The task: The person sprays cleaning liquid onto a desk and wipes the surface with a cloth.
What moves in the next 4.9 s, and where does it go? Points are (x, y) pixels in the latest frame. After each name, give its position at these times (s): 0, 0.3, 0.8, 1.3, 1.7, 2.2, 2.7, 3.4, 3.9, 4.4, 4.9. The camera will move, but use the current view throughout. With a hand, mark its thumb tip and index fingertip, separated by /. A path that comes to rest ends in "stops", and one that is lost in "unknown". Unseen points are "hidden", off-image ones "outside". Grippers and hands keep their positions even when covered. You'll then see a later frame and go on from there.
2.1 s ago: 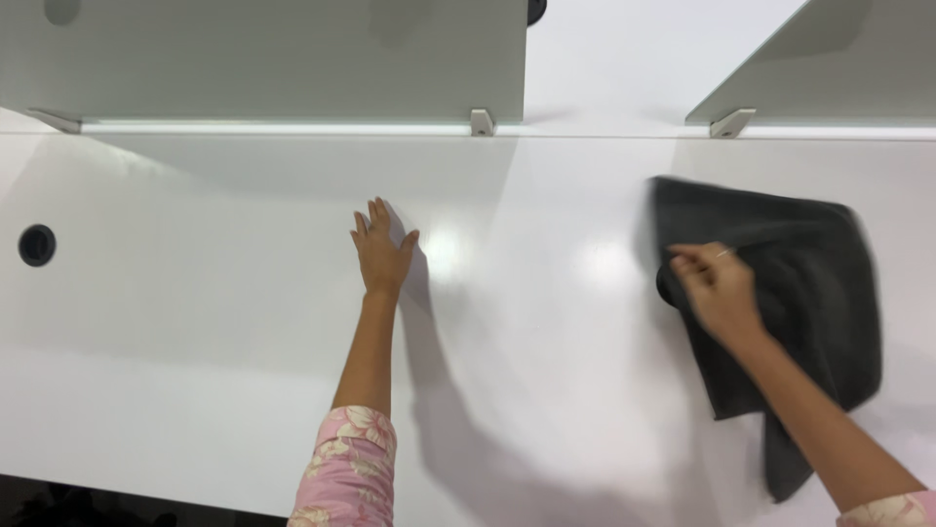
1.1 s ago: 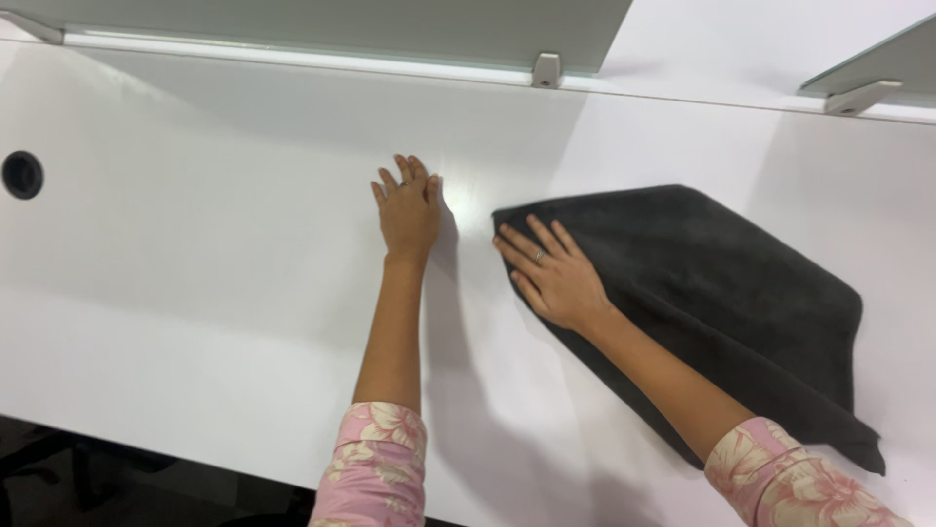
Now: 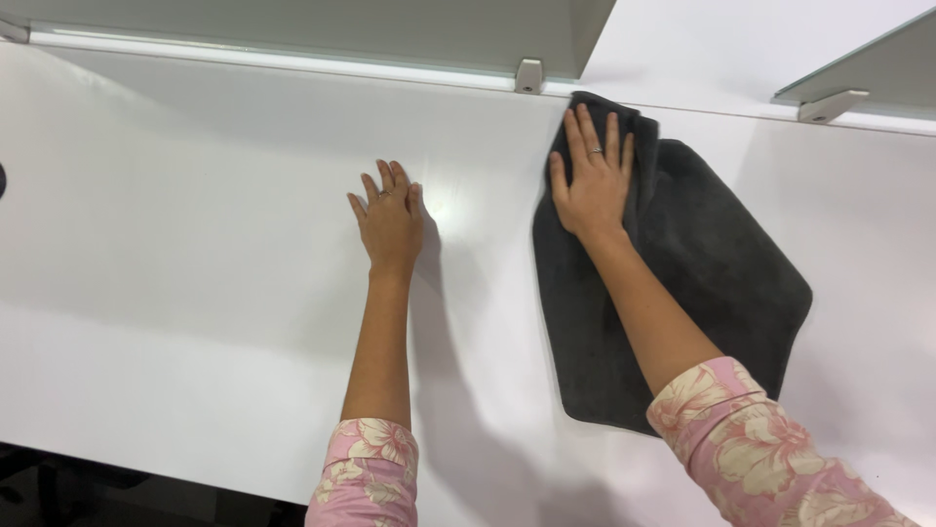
dark grey cloth: (665, 271) (691, 282) (733, 290) (735, 280) (655, 291) (648, 316) (705, 317) (726, 335) (715, 336) (745, 361) (645, 392)
left hand: (415, 185)/(395, 165) (412, 187)/(391, 167) (408, 188)/(388, 167) (409, 180)/(386, 159) (416, 170)/(395, 149) (408, 173)/(383, 150) (397, 286)/(382, 262) (373, 265)/(356, 240) (354, 272)/(346, 251) (392, 281)/(380, 263) (407, 303)/(396, 282)
right hand: (556, 157)/(572, 112) (623, 160)/(644, 117) (728, 161)/(758, 119) (645, 165)/(677, 123) (482, 255)/(486, 209) (488, 274)/(490, 234) (594, 273)/(604, 231) (625, 301)/(638, 260) (609, 305)/(634, 266) (621, 311)/(656, 275) (480, 328)/(492, 284)

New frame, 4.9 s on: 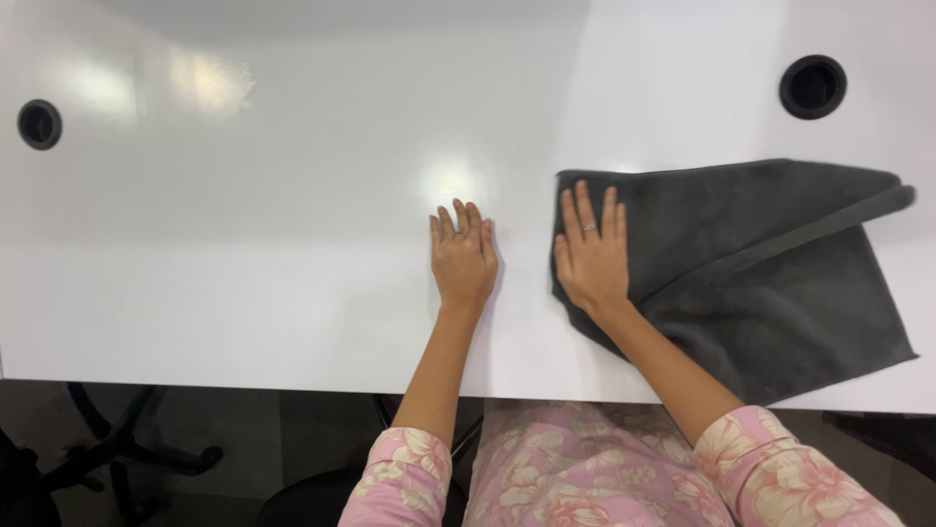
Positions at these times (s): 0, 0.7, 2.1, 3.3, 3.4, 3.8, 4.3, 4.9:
dark grey cloth: (739, 274) (711, 315) (895, 303) (725, 311) (720, 307) (705, 301) (692, 293) (754, 231)
left hand: (486, 222)/(470, 206) (476, 221)/(458, 207) (492, 225)/(477, 206) (505, 226)/(489, 207) (513, 227)/(496, 208) (502, 224)/(486, 205) (458, 218)/(447, 199) (419, 210)/(411, 192)
right hand: (560, 240)/(568, 194) (544, 357)/(545, 311) (780, 299)/(825, 270) (559, 309)/(555, 272) (556, 292)/(553, 255) (543, 274)/(544, 235) (579, 274)/(582, 236) (677, 184)/(690, 146)

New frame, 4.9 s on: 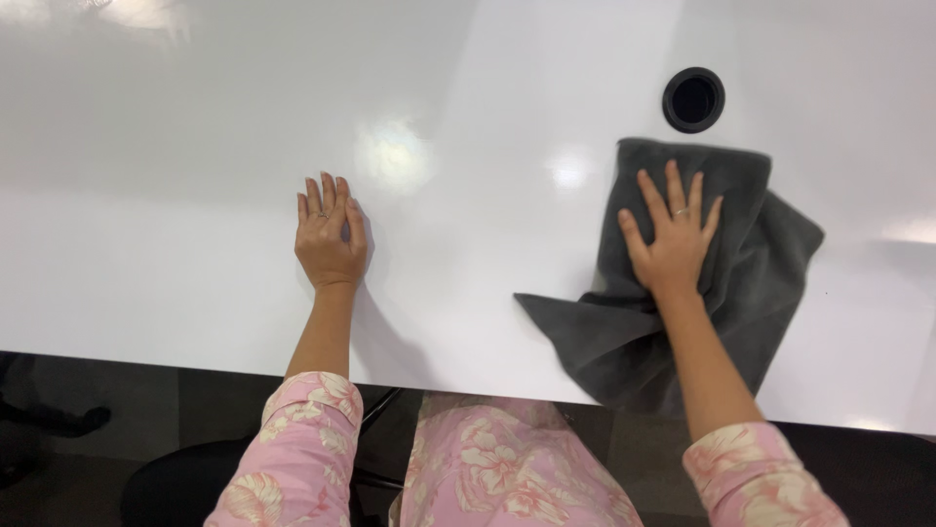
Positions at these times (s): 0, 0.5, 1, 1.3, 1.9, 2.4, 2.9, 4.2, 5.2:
dark grey cloth: (687, 275) (705, 262) (712, 334) (725, 355) (731, 363) (716, 336) (697, 285) (706, 191) (698, 273)
left hand: (346, 201)/(341, 179) (347, 190)/(345, 170) (336, 178)/(332, 158) (332, 175)/(326, 153) (335, 193)/(331, 169) (330, 204)/(328, 183) (319, 210)/(314, 189) (334, 234)/(327, 213) (347, 239)/(330, 220)
right hand: (621, 214)/(640, 176) (637, 187)/(657, 148) (616, 318)/(632, 278) (616, 367)/(632, 326) (630, 357)/(633, 321) (635, 283)/(639, 247) (676, 170)/(691, 136) (660, 48)/outside (615, 278)/(635, 234)

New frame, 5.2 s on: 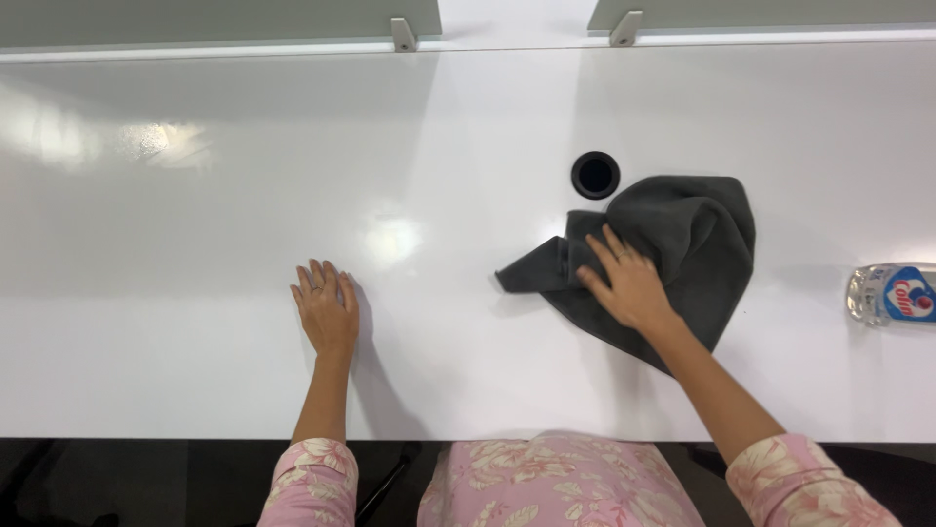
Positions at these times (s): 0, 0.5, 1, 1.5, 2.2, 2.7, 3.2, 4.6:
dark grey cloth: (658, 263) (845, 237) (935, 199) stops
left hand: (342, 276)/(327, 263) (451, 281)/(416, 261) (557, 312)/(497, 264) (553, 311)/(498, 258) (546, 299)/(490, 252) (540, 298)/(488, 248) (539, 297)/(487, 247) (554, 276)/(526, 231)
right hand: (579, 276)/(592, 236) (755, 224)/(733, 208) (698, 291)/(716, 245) (699, 319)/(718, 265) (698, 313)/(737, 280) (686, 314)/(726, 284) (683, 313)/(723, 285) (834, 396)/(888, 369)

